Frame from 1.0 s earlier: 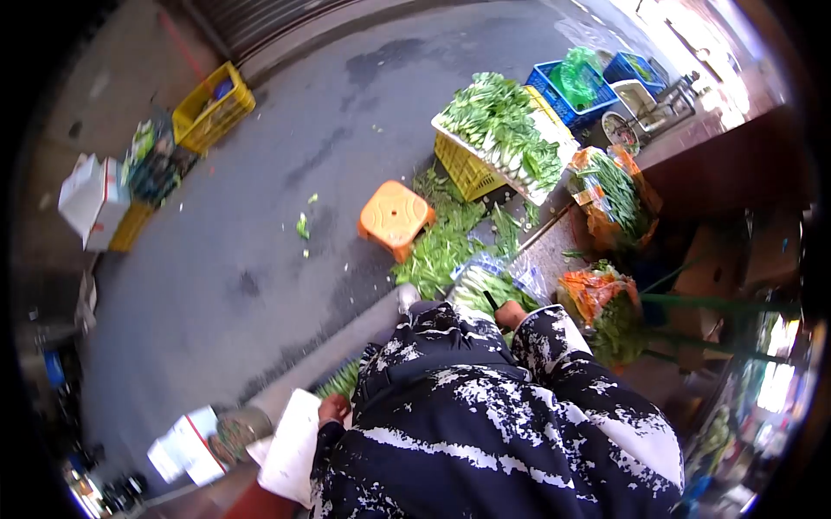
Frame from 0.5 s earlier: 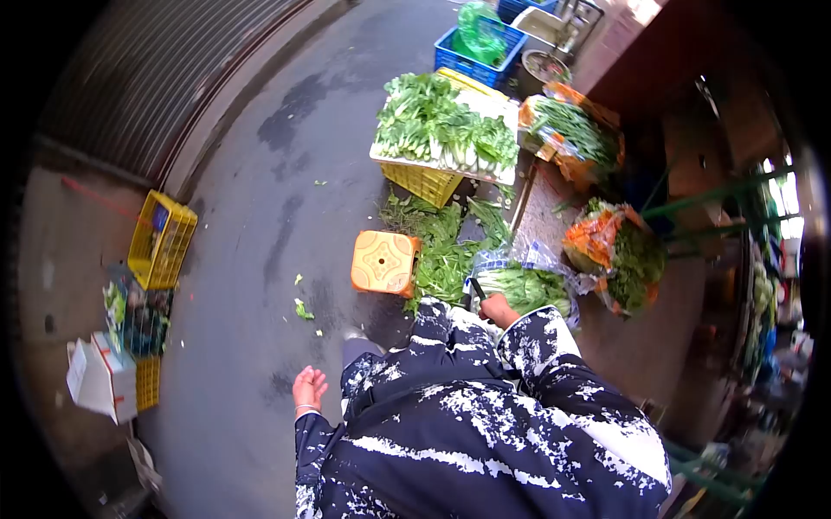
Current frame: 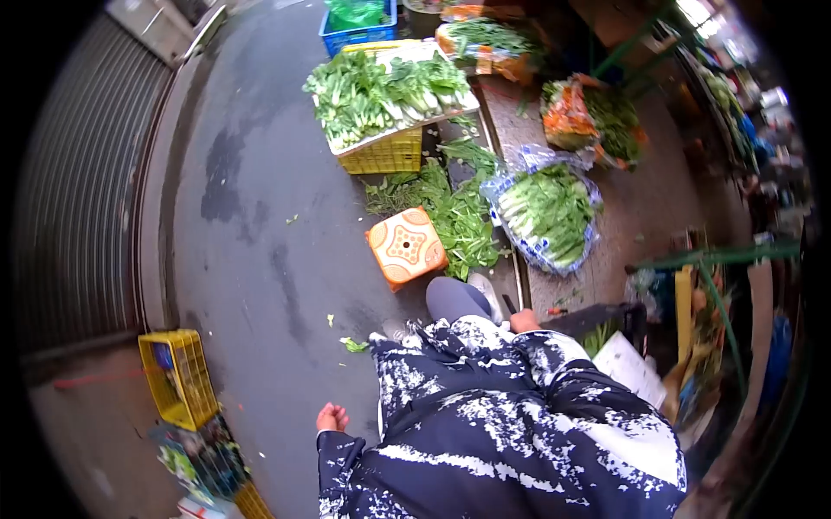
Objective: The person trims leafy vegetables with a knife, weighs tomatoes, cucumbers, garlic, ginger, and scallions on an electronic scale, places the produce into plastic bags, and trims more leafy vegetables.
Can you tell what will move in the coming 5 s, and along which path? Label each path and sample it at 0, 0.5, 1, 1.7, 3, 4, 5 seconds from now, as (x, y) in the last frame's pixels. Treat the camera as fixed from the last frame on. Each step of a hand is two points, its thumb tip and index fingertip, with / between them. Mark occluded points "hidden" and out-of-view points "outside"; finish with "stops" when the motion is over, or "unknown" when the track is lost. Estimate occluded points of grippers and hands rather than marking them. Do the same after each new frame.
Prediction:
small knife with green handle: (510, 306) (502, 345) (540, 300) (459, 336) hidden (516, 233) (490, 208)
orange plastic stool: (406, 247) (406, 247) (418, 245) (433, 217) (462, 234) hidden hidden
bunch of bok choy: hidden hidden hidden hidden (523, 200) (497, 201) (471, 202)
left hand: (331, 404)/(332, 402) (351, 306)/(351, 306) (423, 250)/(421, 250) (432, 170)/(430, 172) (484, 196)/(486, 197) (500, 208)/(510, 203) (478, 212)/(484, 207)
right hand: (513, 325)/(516, 322) (499, 353)/(497, 354) (530, 298)/(530, 299) (480, 324)/(476, 326) (508, 204)/(521, 215) (517, 228)/(514, 224) (490, 213)/(495, 208)

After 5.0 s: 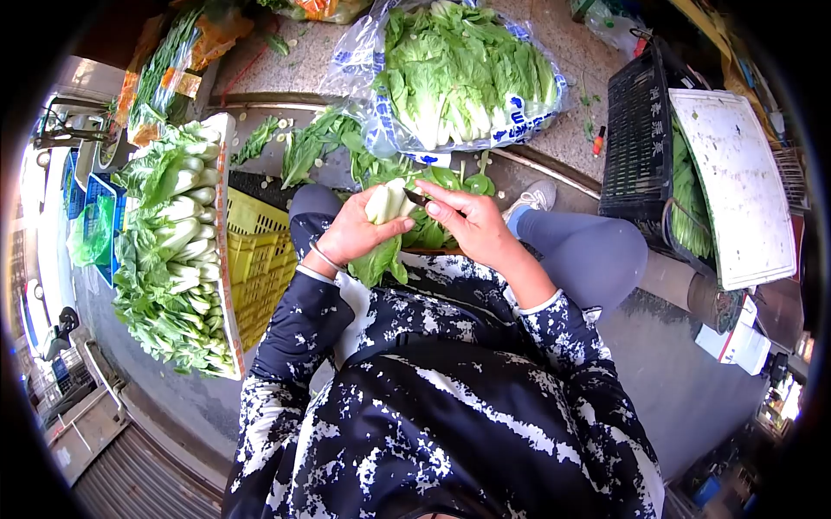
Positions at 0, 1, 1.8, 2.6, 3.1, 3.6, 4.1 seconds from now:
small knife with green handle: (419, 200) (440, 211) hidden (463, 124) (428, 173) (475, 134) (498, 115)
bunch of bok choy: (384, 227) (401, 247) (369, 225) (404, 196) (384, 231) (377, 242) (351, 240)
head of bok choy: hidden (434, 118) (434, 118) (411, 151) (421, 220) (423, 230) (394, 227)
left hand: (412, 225)/(407, 200) (427, 255)/(429, 229) (395, 223)/(383, 191) (406, 200)/(409, 180) (407, 251)/(412, 226) (402, 262)/(406, 233) (380, 252)/(387, 188)
right hand: (430, 209)/(423, 184) (451, 203)/(440, 191) (441, 148)/(453, 140) (434, 143)/(436, 128) (440, 185)/(423, 162) (475, 147)/(473, 137) (487, 123)/(495, 116)

